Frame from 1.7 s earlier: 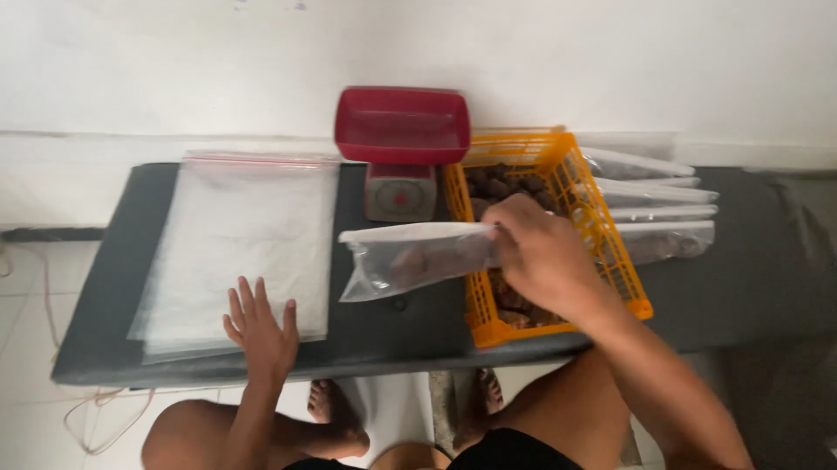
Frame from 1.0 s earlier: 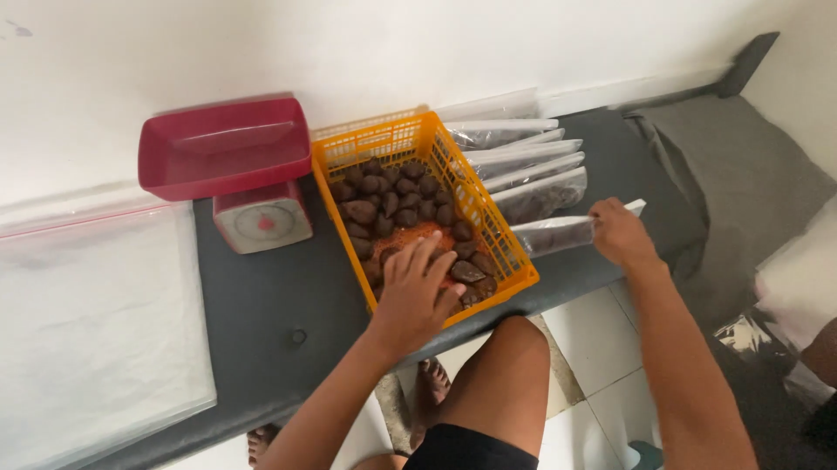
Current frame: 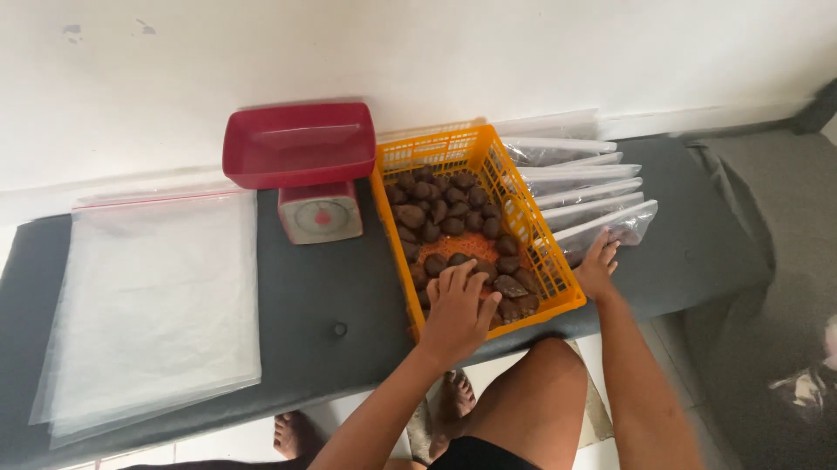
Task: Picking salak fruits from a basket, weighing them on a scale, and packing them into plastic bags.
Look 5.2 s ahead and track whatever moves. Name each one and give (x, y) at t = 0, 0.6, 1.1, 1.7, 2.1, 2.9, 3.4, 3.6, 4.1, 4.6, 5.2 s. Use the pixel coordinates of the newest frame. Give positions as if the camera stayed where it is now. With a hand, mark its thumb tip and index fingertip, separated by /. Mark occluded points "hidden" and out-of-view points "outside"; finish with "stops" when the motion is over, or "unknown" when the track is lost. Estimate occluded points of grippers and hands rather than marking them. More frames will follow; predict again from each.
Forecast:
empty clear zip plastic bag: (160, 300) (160, 300) (160, 300) (155, 294) (94, 334) (127, 394) (181, 378) (219, 369) (206, 330) (206, 326) (199, 324)
left hand: (500, 294)/(486, 281) (470, 282)/(476, 277) (251, 344)/(244, 332) (218, 360)/(219, 355) (15, 323)/(28, 319) (105, 201)/(107, 210) (291, 369)/(280, 339) (275, 409)/(279, 405) (248, 389)/(233, 396) (178, 415)/(187, 394) (143, 420)/(139, 422)
right hand: (552, 269)/(606, 233) (569, 239)/(614, 215) (373, 284)/(374, 249) (361, 292)/(365, 271) (327, 291)/(321, 238) (303, 360)/(300, 369) (324, 332)/(322, 346) (326, 331)/(324, 346) (286, 372)/(294, 350) (301, 345)/(296, 333) (306, 328)/(302, 323)

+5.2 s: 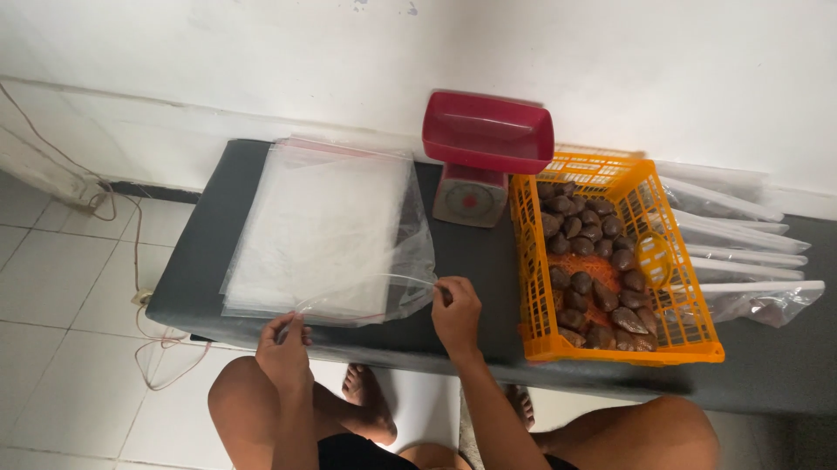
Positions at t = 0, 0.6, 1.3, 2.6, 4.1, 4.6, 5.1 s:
empty clear zip plastic bag: (362, 255) (363, 247) (347, 243) (352, 245) (367, 264) (362, 248) (363, 247)
left hand: (298, 316)/(295, 316) (310, 303)/(318, 308) (276, 306)/(274, 297) (285, 307)/(284, 297) (313, 318)/(322, 318) (294, 308)/(289, 294) (295, 310)/(291, 304)
right hand: (436, 289)/(434, 284) (436, 266)/(434, 264) (441, 269)/(438, 256) (440, 273)/(440, 259) (446, 275)/(442, 261) (450, 275)/(446, 256) (450, 268)/(448, 262)

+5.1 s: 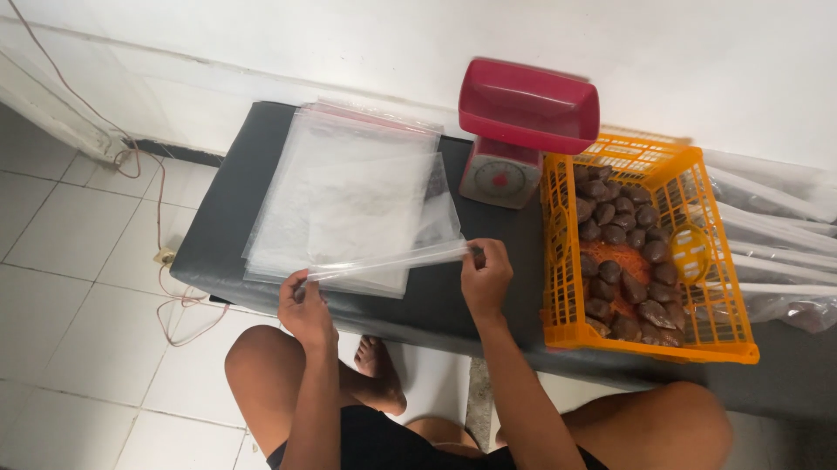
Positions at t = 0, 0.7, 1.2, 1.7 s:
empty clear zip plastic bag: (383, 223) (390, 249) (384, 233) (379, 229)
left hand: (312, 283)/(308, 277) (316, 294)/(324, 302) (307, 276)/(301, 262) (300, 273)/(298, 267)

